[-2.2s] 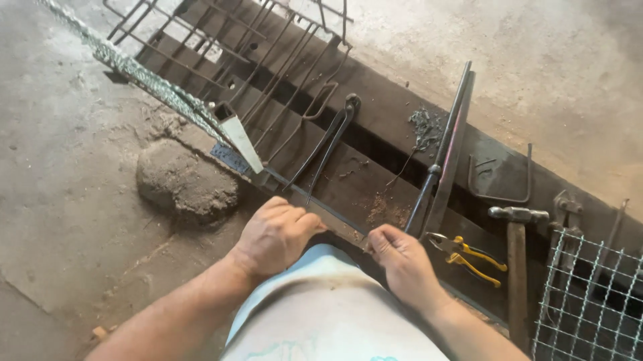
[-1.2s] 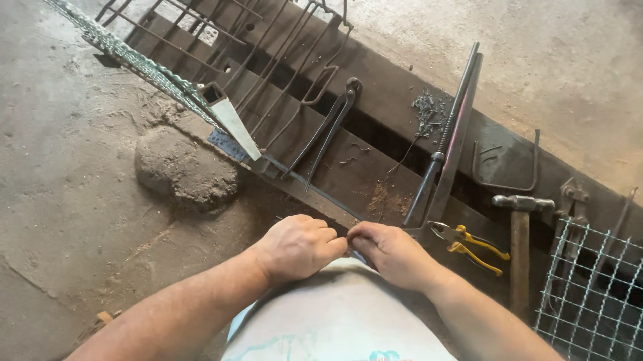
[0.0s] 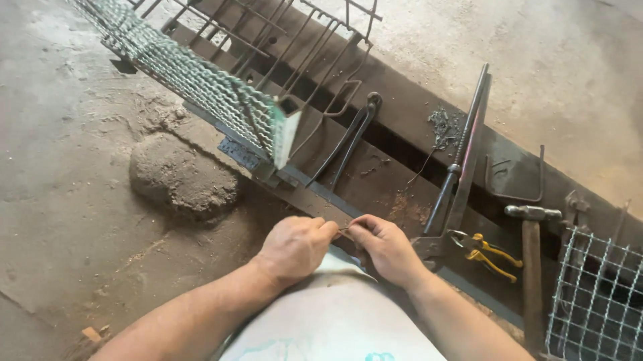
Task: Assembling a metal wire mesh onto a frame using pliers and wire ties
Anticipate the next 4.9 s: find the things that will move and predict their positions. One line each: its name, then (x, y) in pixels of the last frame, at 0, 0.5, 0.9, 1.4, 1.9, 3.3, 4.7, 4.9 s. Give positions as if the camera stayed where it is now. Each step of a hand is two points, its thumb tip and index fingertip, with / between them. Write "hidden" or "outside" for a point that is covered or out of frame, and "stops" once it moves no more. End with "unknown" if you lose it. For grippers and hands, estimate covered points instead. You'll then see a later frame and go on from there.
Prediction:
thin rusty tie wire: (342, 230) (243, 247) (164, 264) (119, 288) (162, 295) (178, 277) (189, 284) (218, 294)
left hand: (327, 237)/(327, 238) (220, 246)/(210, 255) (146, 264)/(139, 273) (95, 299)/(115, 284) (126, 285)/(121, 288) (161, 285)/(181, 282) (170, 281)/(186, 274) (200, 294)/(212, 288)
right hand: (350, 228)/(344, 234) (262, 238)/(255, 266) (172, 254)/(182, 292) (138, 289)/(137, 296) (179, 294)/(197, 308) (182, 280)/(191, 278) (201, 310)/(213, 293) (231, 312)/(236, 295)

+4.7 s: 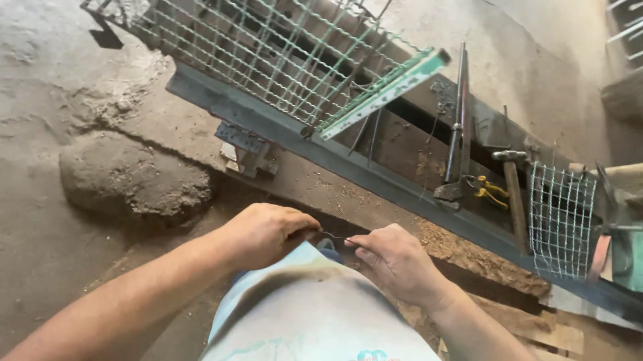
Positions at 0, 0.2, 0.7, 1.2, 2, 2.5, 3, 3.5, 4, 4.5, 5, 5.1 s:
thin rusty tie wire: (332, 237) (357, 240) (437, 254) (495, 229) (503, 247) (503, 240) (496, 238) (497, 237) (510, 232) (537, 219) stops
left hand: (315, 236)/(320, 230) (347, 242)/(351, 236) (437, 251)/(421, 254) (498, 233)/(487, 236) (500, 242)/(495, 247) (493, 240)/(493, 240) (490, 239)/(485, 239) (497, 234)/(483, 238) (505, 230)/(496, 232) (534, 222)/(530, 219) stops
right hand: (361, 252)/(351, 241) (378, 251)/(365, 241) (442, 261)/(429, 258) (503, 234)/(487, 232) (507, 253)/(510, 257) (507, 246)/(501, 249) (501, 237)/(501, 245) (508, 243)/(499, 244) (522, 236)/(516, 230) (541, 217)/(532, 216) (546, 221)/(538, 218) (544, 221)/(537, 220)

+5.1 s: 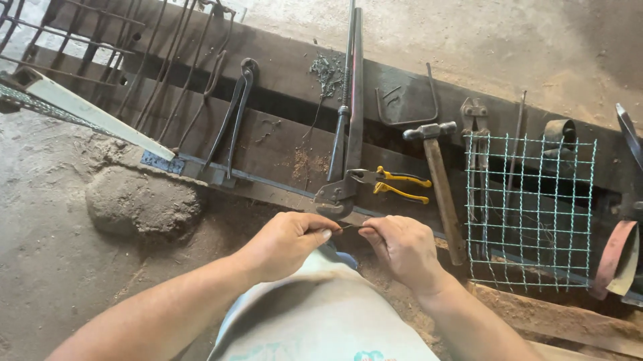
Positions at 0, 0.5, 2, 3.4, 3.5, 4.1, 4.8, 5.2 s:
yellow-handled pliers: (386, 182) (386, 182) (386, 182) (381, 179) (381, 179) (372, 211) (359, 215) (349, 219)
thin rusty tie wire: (352, 227) (345, 237) (351, 232) (328, 191) (329, 179) (336, 170) (358, 188) (351, 196)
left hand: (326, 233)/(339, 230) (325, 234)/(333, 235) (334, 228)/(333, 231) (295, 209)/(307, 205) (297, 206)/(308, 201) (313, 203)/(326, 191) (324, 215)/(340, 206) (320, 221)/(334, 209)
right hand: (361, 230)/(367, 227) (360, 242)/(363, 234) (371, 238)/(369, 234) (386, 205)/(395, 171) (389, 200)/(393, 167) (369, 234)/(359, 221) (354, 234)/(351, 219) (352, 241)/(348, 215)

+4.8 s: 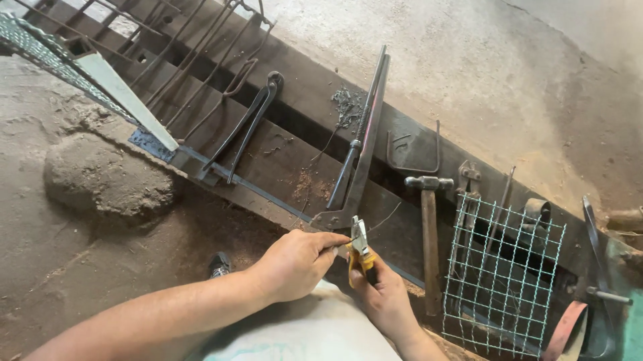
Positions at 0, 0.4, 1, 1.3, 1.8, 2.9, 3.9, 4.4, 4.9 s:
yellow-handled pliers: (362, 254) (351, 256) (347, 267) (347, 266) (356, 255) (345, 251) (383, 228) (378, 229) (378, 229)
thin rusty tie wire: (370, 230) (361, 235) (359, 242) (358, 243) (373, 238) (359, 223) (313, 229) (309, 239) (222, 206)
left hand: (333, 249)/(346, 242) (327, 254)/(340, 244) (326, 262)/(337, 252) (325, 261)/(338, 251) (354, 262)/(362, 225) (350, 231)/(343, 236) (299, 231)/(302, 228) (300, 248)/(301, 251) (213, 213)/(221, 217)
right hand: (353, 272)/(350, 255) (349, 278)/(348, 251) (343, 295)/(334, 278) (342, 296)/(333, 280) (353, 270)/(354, 255) (346, 260)/(345, 244) (374, 240)/(394, 213) (322, 245)/(319, 239) (250, 214)/(240, 217)

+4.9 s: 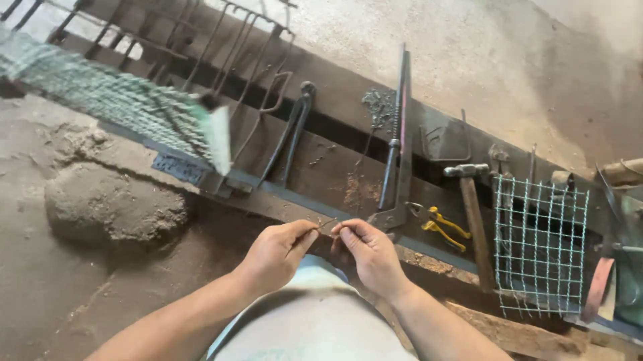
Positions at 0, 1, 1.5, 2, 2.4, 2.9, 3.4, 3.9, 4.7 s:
thin rusty tie wire: (321, 227) (221, 252) (211, 235) (227, 237) (220, 233) (198, 270) (312, 250) (379, 230) (401, 222)
short rusty wire offcut: (343, 227) (334, 184) (326, 172) stops
left hand: (316, 235)/(320, 237) (213, 265)/(219, 263) (200, 246)/(216, 248) (217, 239)/(229, 256) (187, 244)/(207, 241) (196, 256)/(216, 261) (300, 241)/(305, 246) (375, 228)/(372, 235) (406, 237)/(400, 209)
right hand: (343, 230)/(333, 234) (320, 169)/(320, 171) (290, 198)/(291, 190) (245, 229)/(238, 227) (257, 219)/(250, 223) (221, 286)/(198, 283) (337, 262)/(326, 274) (398, 217)/(382, 210) (406, 223)/(414, 237)

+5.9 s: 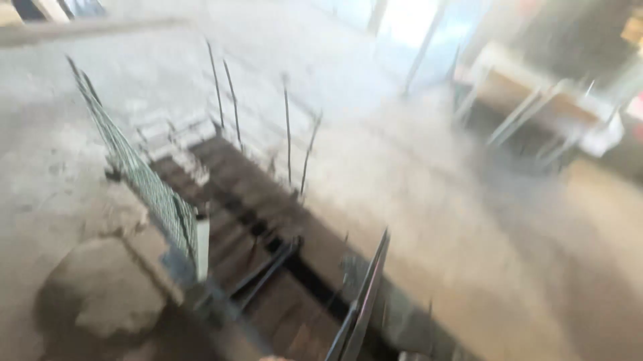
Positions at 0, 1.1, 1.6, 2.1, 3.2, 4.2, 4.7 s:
thin rusty tie wire: hidden hidden hidden (330, 349) (296, 346) (303, 347) (307, 352)

